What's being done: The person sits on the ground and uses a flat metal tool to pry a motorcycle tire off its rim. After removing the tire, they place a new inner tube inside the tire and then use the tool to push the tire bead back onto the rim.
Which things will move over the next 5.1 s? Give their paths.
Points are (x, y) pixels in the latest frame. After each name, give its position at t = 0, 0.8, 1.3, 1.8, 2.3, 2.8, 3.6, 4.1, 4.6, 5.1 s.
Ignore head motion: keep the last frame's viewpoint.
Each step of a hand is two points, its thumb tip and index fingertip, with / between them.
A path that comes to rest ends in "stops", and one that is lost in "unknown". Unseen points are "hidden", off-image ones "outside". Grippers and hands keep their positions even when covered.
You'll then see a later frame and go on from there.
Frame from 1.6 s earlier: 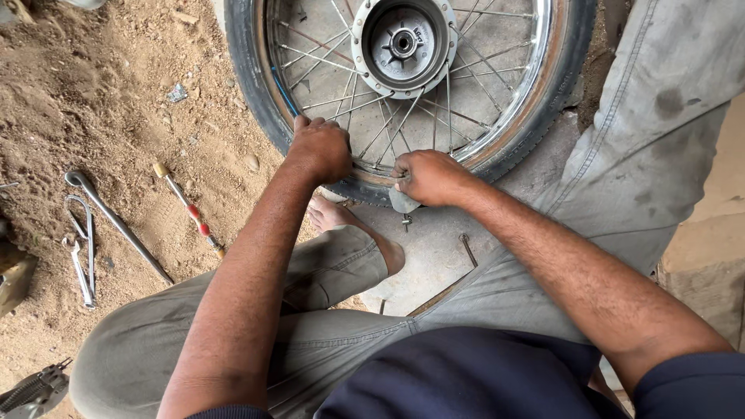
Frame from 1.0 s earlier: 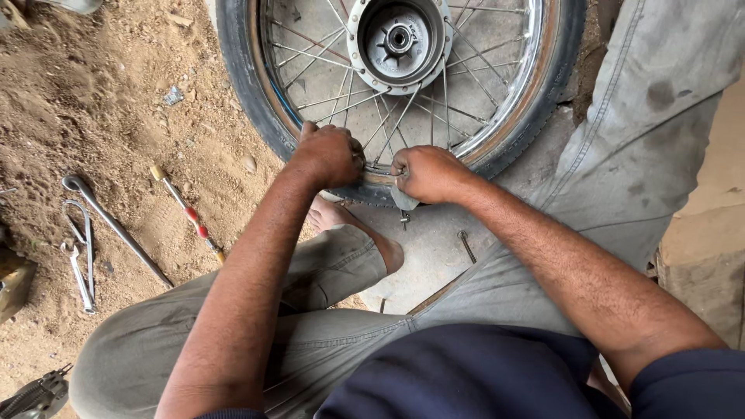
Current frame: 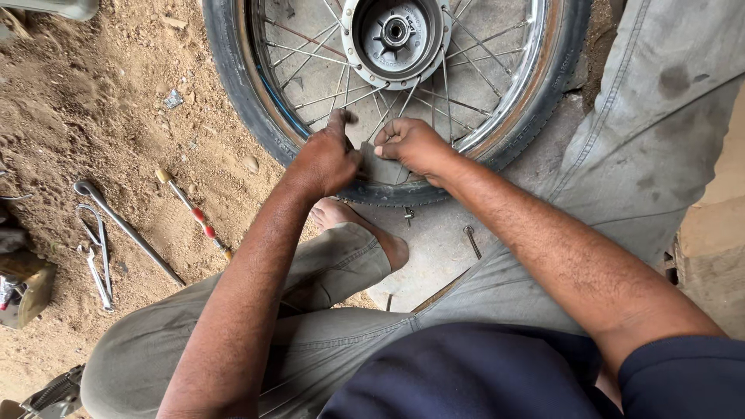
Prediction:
spoked motorcycle wheel with tire: (396, 33) (391, 39) (391, 40) (391, 44) (395, 43) (406, 54) (398, 55) stops
left hand: (353, 153)/(351, 118) (362, 156)/(360, 153) (352, 175)/(355, 149) (353, 164)/(359, 160) (349, 211)/(358, 167) (320, 176)/(340, 152) (338, 175)/(337, 171) (332, 164)/(334, 163) (321, 190)/(332, 155) (315, 193)/(330, 169)
right hand: (376, 151)/(376, 144) (380, 166)/(379, 159) (379, 169)/(377, 162) (387, 174)/(386, 169) (393, 199)/(389, 176) (369, 207)/(366, 181) (352, 180)/(357, 175) (353, 178)/(358, 175) (356, 178)/(357, 171) (349, 189)/(351, 180)

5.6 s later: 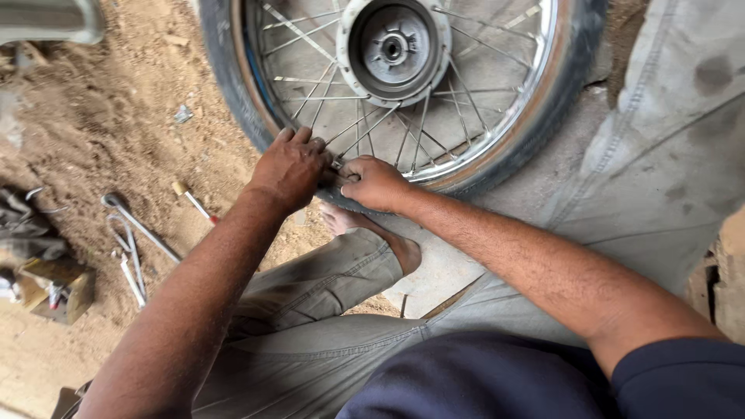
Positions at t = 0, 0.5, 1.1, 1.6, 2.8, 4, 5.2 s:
spoked motorcycle wheel with tire: (395, 50) (392, 47) (383, 53) (389, 53) (381, 54) (373, 41) (322, 92)
left hand: (313, 177)/(323, 160) (260, 83)/(184, 44) (224, 76)/(171, 20) (230, 69)/(180, 17) (268, 137)/(234, 132) (222, 181)/(217, 193) (216, 110)/(186, 105)
right hand: (343, 190)/(343, 176) (323, 140)/(311, 116) (293, 29)/outside (290, 48)/outside (297, 116)/(247, 105) (367, 192)/(359, 174) (383, 194)/(373, 179)

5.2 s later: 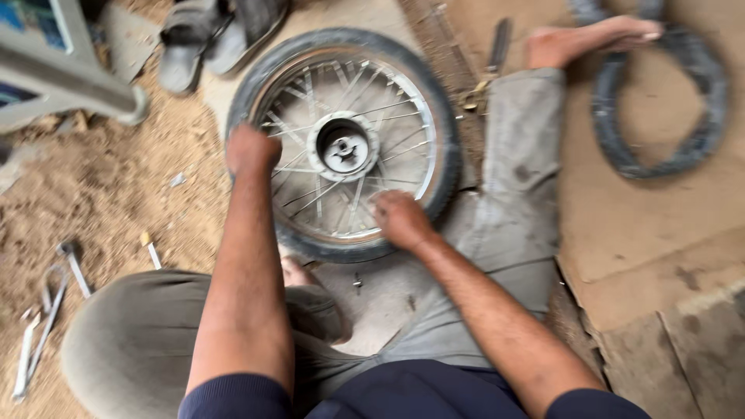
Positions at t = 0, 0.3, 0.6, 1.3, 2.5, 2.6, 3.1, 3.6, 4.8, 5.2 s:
spoked motorcycle wheel with tire: (343, 147) (353, 149) (346, 143) (353, 140) (359, 142) (360, 144) (339, 137) (335, 148) (339, 144) (334, 161)
large scissors with brass handles: (491, 70) (491, 70) (491, 70) (491, 70) (491, 70) (491, 70) (491, 70) (476, 72) (388, 101) (343, 180)
left hand: (273, 138)/(251, 133) (258, 103)/(244, 87) (280, 93)/(256, 62) (269, 84)/(263, 74) (264, 125)/(245, 110) (262, 128)/(241, 113) (257, 129)/(230, 120) (256, 133)/(219, 120) (246, 163)/(241, 158) (230, 176)/(224, 166)
right hand: (376, 210)/(370, 199) (397, 174)/(391, 164) (372, 136)/(368, 126) (312, 108)/(299, 80) (324, 149)/(311, 126) (335, 151)/(325, 129) (425, 117)/(425, 103) (456, 105)/(467, 98) (384, 133)/(397, 148) (350, 209)/(369, 210)

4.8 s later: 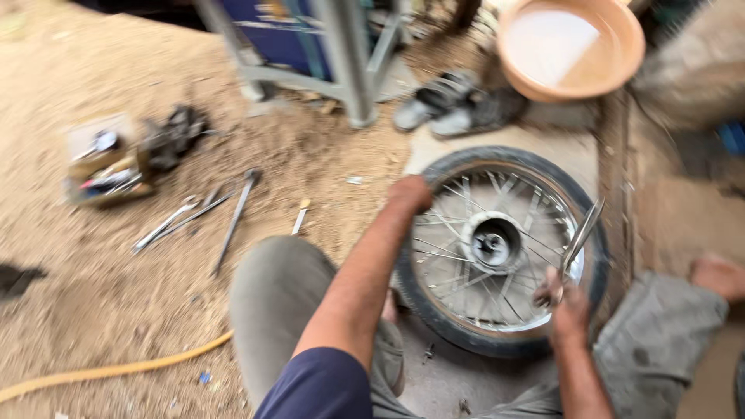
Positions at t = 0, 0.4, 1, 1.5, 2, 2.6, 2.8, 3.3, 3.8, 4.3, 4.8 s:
spoked motorcycle wheel with tire: (496, 247) (500, 259) (485, 271) (494, 257) (488, 244) (509, 246) (522, 245) (515, 247) (501, 252) (491, 241) (481, 236)
large scissors with brass handles: (570, 256) (478, 279) (458, 282) (488, 286) (483, 278) (482, 282) (487, 281) (503, 278) (512, 300) (525, 292) (512, 282)
left hand: (422, 199)/(418, 192) (418, 201)/(417, 191) (425, 218)/(426, 204) (450, 204)/(454, 193) (443, 184)/(448, 185) (448, 199)/(445, 192) (444, 205)/(443, 203) (429, 215)/(425, 199) (426, 220)/(419, 208) (454, 223)/(449, 189) (452, 238)/(452, 205)
right hand: (548, 274)/(544, 291) (471, 299)/(480, 313) (460, 298)/(466, 309) (494, 298)/(486, 310) (478, 305)/(481, 305) (479, 305)/(484, 307) (477, 308)/(483, 307) (480, 300)/(482, 306) (478, 303)/(477, 312) (479, 292)/(477, 300) (467, 286)/(464, 292)

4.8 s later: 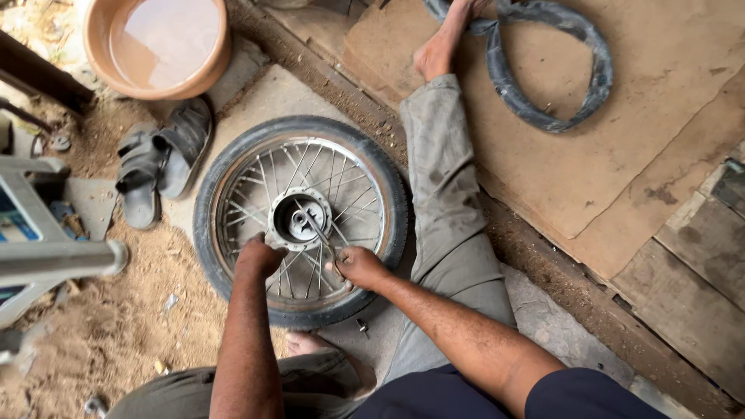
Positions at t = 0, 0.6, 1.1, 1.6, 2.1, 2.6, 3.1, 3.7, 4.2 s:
spoked motorcycle wheel with tire: (302, 220) (320, 211) (325, 202) (327, 205) (318, 218) (316, 212) (308, 217) (320, 212) (316, 204)
small flat grey patch: hidden hidden hidden hidden hidden (321, 261) (431, 131) (367, 150) hidden
large scissors with brass handles: (324, 239) (358, 211) (339, 218) (341, 222) (369, 213) (268, 233) (211, 260) (221, 247) (229, 238)
left hand: (288, 250)/(260, 233) (252, 250)/(218, 244) (261, 247)/(224, 247) (258, 249)/(222, 246) (244, 254)/(205, 253) (271, 214)/(273, 217) (239, 252)/(216, 262) (246, 244)/(224, 253) (250, 240)/(230, 249)
right hand: (328, 266)/(338, 267) (353, 232)/(359, 236) (344, 247)/(350, 249) (343, 250)/(351, 252) (360, 233)/(365, 237) (314, 261)/(308, 251) (419, 128)/(418, 128) (356, 152)/(356, 147) (363, 156)/(362, 149)

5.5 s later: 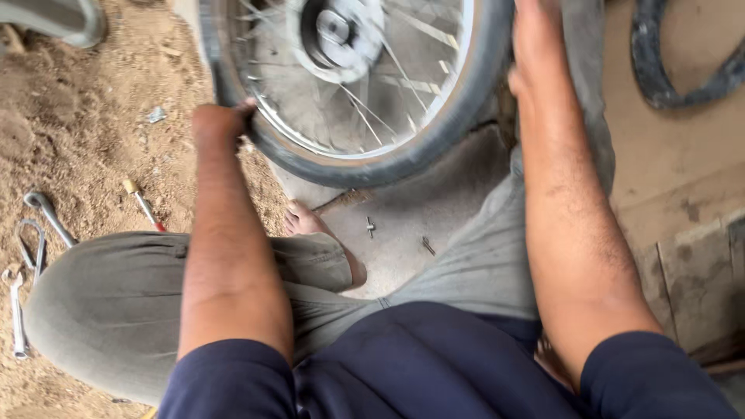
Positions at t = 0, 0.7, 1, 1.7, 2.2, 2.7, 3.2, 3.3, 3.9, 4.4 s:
spoked motorcycle wheel with tire: (343, 29) (349, 40) (354, 40) (345, 54) (346, 47) (343, 48) (343, 48) (342, 47) (346, 52) (350, 43)
large scissors with brass handles: (221, 93) (232, 94) (233, 106) (292, 177) (243, 148) (276, 152) (275, 152) (274, 151) (276, 150) (280, 143)
left hand: (253, 103)/(230, 122) (269, 106)/(233, 119) (274, 112)/(238, 126) (319, 176)/(298, 161) (284, 158)/(233, 145) (300, 166)/(261, 159) (301, 167)/(261, 162) (302, 167)/(257, 161) (304, 170)/(242, 153) (302, 161)/(252, 149)

